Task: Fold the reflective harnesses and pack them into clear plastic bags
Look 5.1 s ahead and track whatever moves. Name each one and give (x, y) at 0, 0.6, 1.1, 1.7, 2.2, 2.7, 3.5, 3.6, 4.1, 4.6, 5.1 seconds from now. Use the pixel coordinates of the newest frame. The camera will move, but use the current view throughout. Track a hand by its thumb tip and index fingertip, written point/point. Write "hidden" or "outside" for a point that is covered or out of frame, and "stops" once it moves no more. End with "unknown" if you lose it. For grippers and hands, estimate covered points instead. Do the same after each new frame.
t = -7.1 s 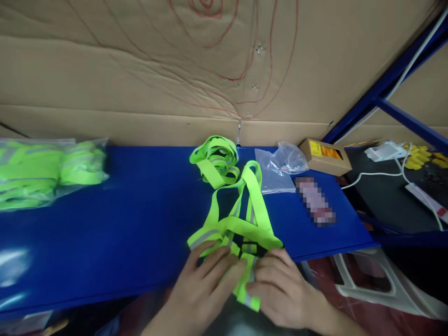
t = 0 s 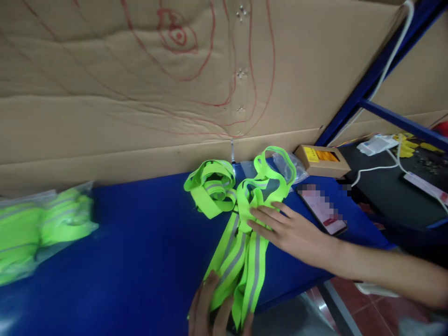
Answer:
neon green reflective harness: (249, 233) (263, 222) (264, 236) (264, 224) (266, 229) (267, 229) (269, 251) (269, 254) (274, 272) (271, 276) (267, 287)
left hand: (242, 306)/(233, 296) (263, 328)/(264, 292) outside/(263, 315) (256, 294)/(255, 283) (265, 317)/(262, 295) (262, 288)/(261, 275) (263, 285)/(264, 275) (275, 311)/(266, 279) (254, 253)/(268, 237) (254, 213)/(251, 201) (230, 235)/(230, 228)
right hand: (270, 235)/(249, 228) (277, 295)/(264, 263) (283, 318)/(267, 306) (278, 298)/(267, 287) (288, 312)/(274, 288) (283, 278)/(275, 263) (290, 283)/(282, 267) (291, 311)/(282, 267) (300, 310)/(284, 280) (315, 309)/(294, 307) (315, 319)/(290, 309)

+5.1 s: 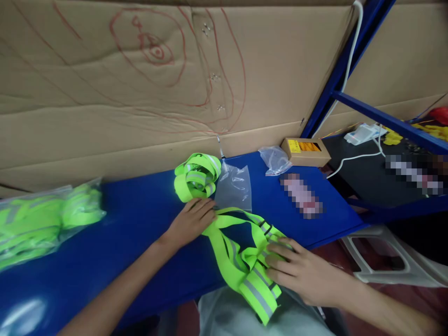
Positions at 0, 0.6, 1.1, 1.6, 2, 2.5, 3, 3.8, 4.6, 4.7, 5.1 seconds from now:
neon green reflective harness: (245, 259) (237, 262) (244, 270) (241, 264) (237, 263) (228, 264) (229, 264) (206, 252) (205, 255) (203, 257) (199, 250)
left hand: (216, 218)/(217, 214) (168, 250)/(184, 238) (242, 295)/(265, 248) (232, 280)/(241, 221) (216, 259)/(218, 232) (200, 249)/(204, 238) (202, 250)/(204, 237) (192, 238)/(203, 222) (208, 224)/(205, 206) (209, 222)/(204, 205) (203, 221)/(201, 207)
right hand: (284, 283)/(263, 276) (274, 292)/(254, 283) (269, 301)/(254, 286) (273, 297)/(255, 287) (270, 305)/(253, 282) (258, 287)/(238, 289) (256, 285)/(239, 290) (224, 272)/(215, 261) (222, 299)/(199, 279) (220, 300)/(197, 284) (210, 288)/(194, 269)

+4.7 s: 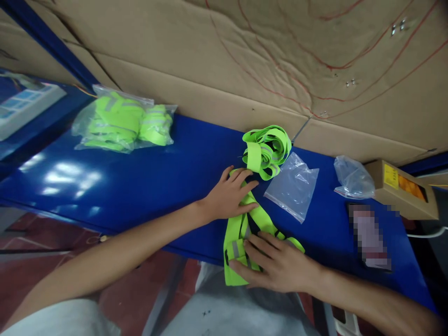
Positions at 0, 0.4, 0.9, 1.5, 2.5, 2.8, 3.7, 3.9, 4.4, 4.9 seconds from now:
neon green reflective harness: (242, 235) (242, 227) (241, 221) (253, 225) (249, 236) (251, 236) (245, 243) (245, 239) (243, 245) (249, 243)
left hand: (258, 205)/(257, 184) (257, 202)/(257, 185) (244, 254)/(243, 233) (244, 242)/(243, 229) (223, 254)/(238, 245) (226, 254)/(240, 246) (243, 260)/(236, 240) (242, 246)/(233, 231) (245, 275)/(239, 238) (241, 246)/(234, 235)
right hand: (245, 287)/(232, 259) (244, 272)/(232, 243) (238, 260)/(234, 223) (291, 254)/(285, 227) (284, 259)/(286, 236) (288, 253)/(291, 230) (274, 265)/(268, 247) (269, 250)/(263, 241) (262, 279)/(259, 248) (258, 247)/(257, 240)

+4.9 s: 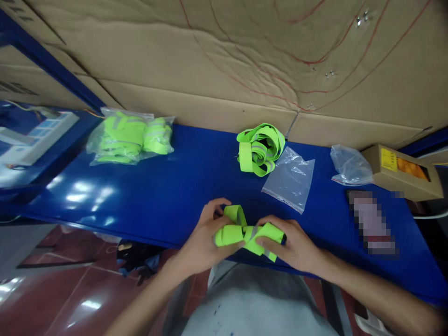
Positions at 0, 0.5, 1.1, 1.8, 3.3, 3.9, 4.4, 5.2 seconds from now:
neon green reflective harness: (249, 235) (247, 231) (266, 238) (269, 255) (266, 240) (280, 244) (273, 245) (311, 257)
left hand: (242, 238)/(235, 229) (244, 244)/(243, 214) (259, 259)/(264, 250) (258, 281)/(281, 291) (270, 274)/(262, 234) (295, 269)/(301, 217) (287, 245)/(285, 226) (278, 196)/(279, 190)
right hand: (256, 238)/(257, 232) (245, 225)/(247, 205) (265, 264)/(253, 217) (294, 274)/(277, 242) (268, 261)/(258, 225) (307, 259)/(268, 197) (288, 261)/(260, 212) (324, 257)/(308, 229)

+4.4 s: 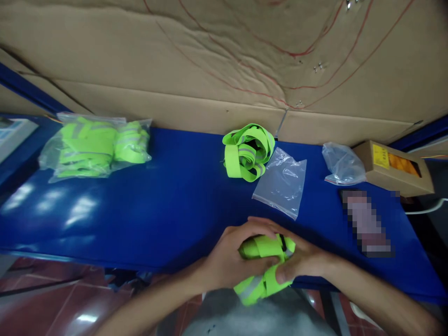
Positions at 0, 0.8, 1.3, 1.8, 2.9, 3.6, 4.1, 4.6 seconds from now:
neon green reflective harness: (265, 266) (306, 273) (309, 248) (308, 235) (309, 219) (312, 214) (304, 223) (308, 226)
clear plastic zip bag: (281, 183) (283, 181) (276, 195) (257, 195) (264, 179) (268, 179) (257, 183) (248, 199)
left hand: (279, 266)/(277, 243) (269, 203)/(270, 197) (277, 221)/(275, 226) (284, 237)/(281, 240) (262, 218)/(269, 220) (268, 215)/(264, 215) (264, 221)/(267, 219) (269, 236)/(266, 242)
right hand: (281, 287)/(250, 224) (320, 274)/(303, 239) (315, 242)/(305, 220) (314, 229)/(311, 207) (316, 217)/(326, 201) (320, 211)/(323, 200) (311, 219)/(316, 201) (311, 220)/(319, 206)

